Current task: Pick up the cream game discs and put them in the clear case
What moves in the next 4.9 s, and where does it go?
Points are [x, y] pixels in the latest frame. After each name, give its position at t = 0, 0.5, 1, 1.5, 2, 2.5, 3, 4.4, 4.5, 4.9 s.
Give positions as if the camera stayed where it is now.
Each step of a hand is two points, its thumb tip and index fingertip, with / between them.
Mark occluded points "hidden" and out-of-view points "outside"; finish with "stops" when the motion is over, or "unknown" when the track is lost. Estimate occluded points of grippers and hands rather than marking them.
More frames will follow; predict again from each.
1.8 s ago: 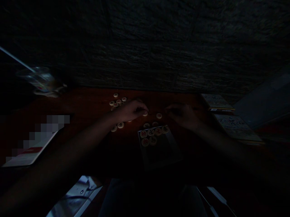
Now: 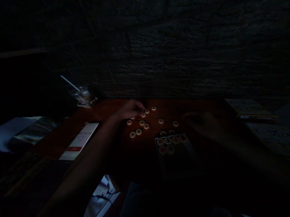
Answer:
cream game disc with red character: [161, 121] [161, 121] [161, 121] [161, 121] [164, 112] [182, 107] [181, 114] [184, 118] [183, 118] [184, 116]
left hand: [144, 114]/[145, 112] [140, 106]/[142, 106] [140, 105]/[141, 107] [162, 121]/[161, 120] [166, 117]/[166, 116] [187, 109]/[185, 104] [184, 118]/[184, 111] [188, 123]/[191, 114] [188, 123]/[192, 114] [188, 121]/[189, 112]
right hand: [184, 118]/[181, 119] [212, 92]/[203, 103] [200, 101]/[194, 109] [191, 110]/[185, 114] [190, 110]/[184, 114] [188, 110]/[184, 114] [182, 115]/[182, 117] [181, 117]/[183, 119] [181, 116]/[183, 120] [182, 116]/[183, 117]

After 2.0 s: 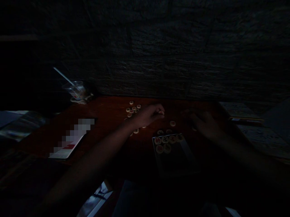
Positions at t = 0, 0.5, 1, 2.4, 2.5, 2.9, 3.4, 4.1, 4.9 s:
cream game disc with red character: [161, 112] [180, 108] [179, 115] [181, 118] [181, 119] [182, 116] [181, 114] [181, 117] [182, 114]
left hand: [164, 117]/[164, 116] [185, 109]/[183, 104] [182, 119]/[182, 112] [185, 123]/[189, 114] [185, 123]/[189, 115] [185, 121]/[186, 113] [184, 117]/[183, 112] [186, 116]/[185, 113] [184, 114]/[183, 113]
right hand: [187, 111]/[181, 115] [186, 111]/[181, 115] [180, 115]/[179, 117] [179, 117]/[181, 119] [179, 116]/[181, 120] [180, 116]/[180, 118] [180, 117]/[179, 117] [180, 117]/[181, 119] [180, 120]/[180, 114]

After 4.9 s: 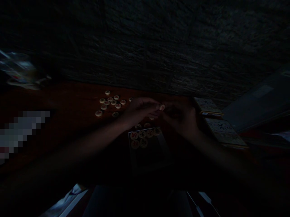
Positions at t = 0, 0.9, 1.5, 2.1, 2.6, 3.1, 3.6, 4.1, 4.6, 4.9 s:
left hand: [163, 107]/[162, 106] [162, 107]/[163, 106] [164, 108]/[165, 103] [162, 109]/[162, 106] [164, 113]/[164, 106] [162, 107]/[161, 107] [163, 110]/[162, 107] [163, 116]/[163, 110] [163, 115]/[162, 108] [162, 110]/[163, 107]
right hand: [159, 113]/[160, 107] [159, 114]/[158, 106] [161, 113]/[159, 106] [158, 112]/[156, 104] [160, 108]/[159, 109] [159, 109]/[156, 111] [158, 112]/[157, 110] [158, 111]/[159, 112] [159, 109]/[158, 109] [158, 111]/[158, 110]

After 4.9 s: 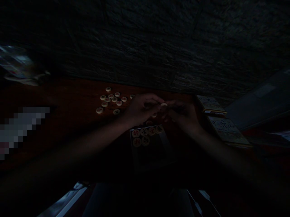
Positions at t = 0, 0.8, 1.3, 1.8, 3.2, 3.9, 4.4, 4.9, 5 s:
cream game disc with red character: [164, 106] [162, 106] [162, 104] [162, 110] [154, 139] stops
left hand: [165, 107]/[165, 104] [166, 106]/[164, 104] [165, 103]/[166, 103] [157, 97]/[159, 99] [155, 97]/[158, 100] [141, 83]/[147, 87] [108, 45]/[114, 54] [98, 78]/[99, 80] [101, 84]/[102, 86]
right hand: [160, 108]/[160, 107] [161, 111]/[161, 103] [162, 111]/[160, 103] [161, 114]/[160, 111] [159, 141]/[154, 145] [171, 110]/[170, 116] [169, 106]/[165, 106] [167, 108]/[162, 108] [167, 108]/[162, 109]

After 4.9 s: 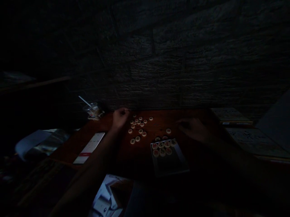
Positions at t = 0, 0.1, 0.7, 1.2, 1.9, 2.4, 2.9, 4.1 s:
cream game disc with red character: [133, 127] [133, 127] [133, 127] [135, 124] [169, 120] [173, 126] stops
left hand: [129, 111]/[129, 112] [130, 114]/[131, 115] [134, 125]/[133, 124] [139, 121]/[140, 119] [172, 120]/[171, 118] [176, 127]/[178, 121] [175, 128]/[176, 121] [177, 126]/[177, 123]
right hand: [179, 125]/[175, 125] [179, 124]/[175, 125] [179, 125]/[177, 126] [178, 125]/[175, 126] [173, 122]/[172, 123] [171, 123]/[174, 126] stops

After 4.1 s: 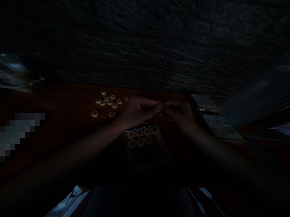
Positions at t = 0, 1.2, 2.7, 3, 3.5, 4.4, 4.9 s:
left hand: [163, 110]/[163, 106] [162, 111]/[163, 105] [164, 115]/[163, 109] [162, 107]/[161, 102] [159, 102]/[159, 100] [160, 102]/[158, 99] [161, 104]/[159, 101]
right hand: [158, 104]/[158, 110] [156, 106]/[159, 109] [156, 107]/[160, 112] [157, 104]/[158, 109] [157, 108]/[157, 104] stops

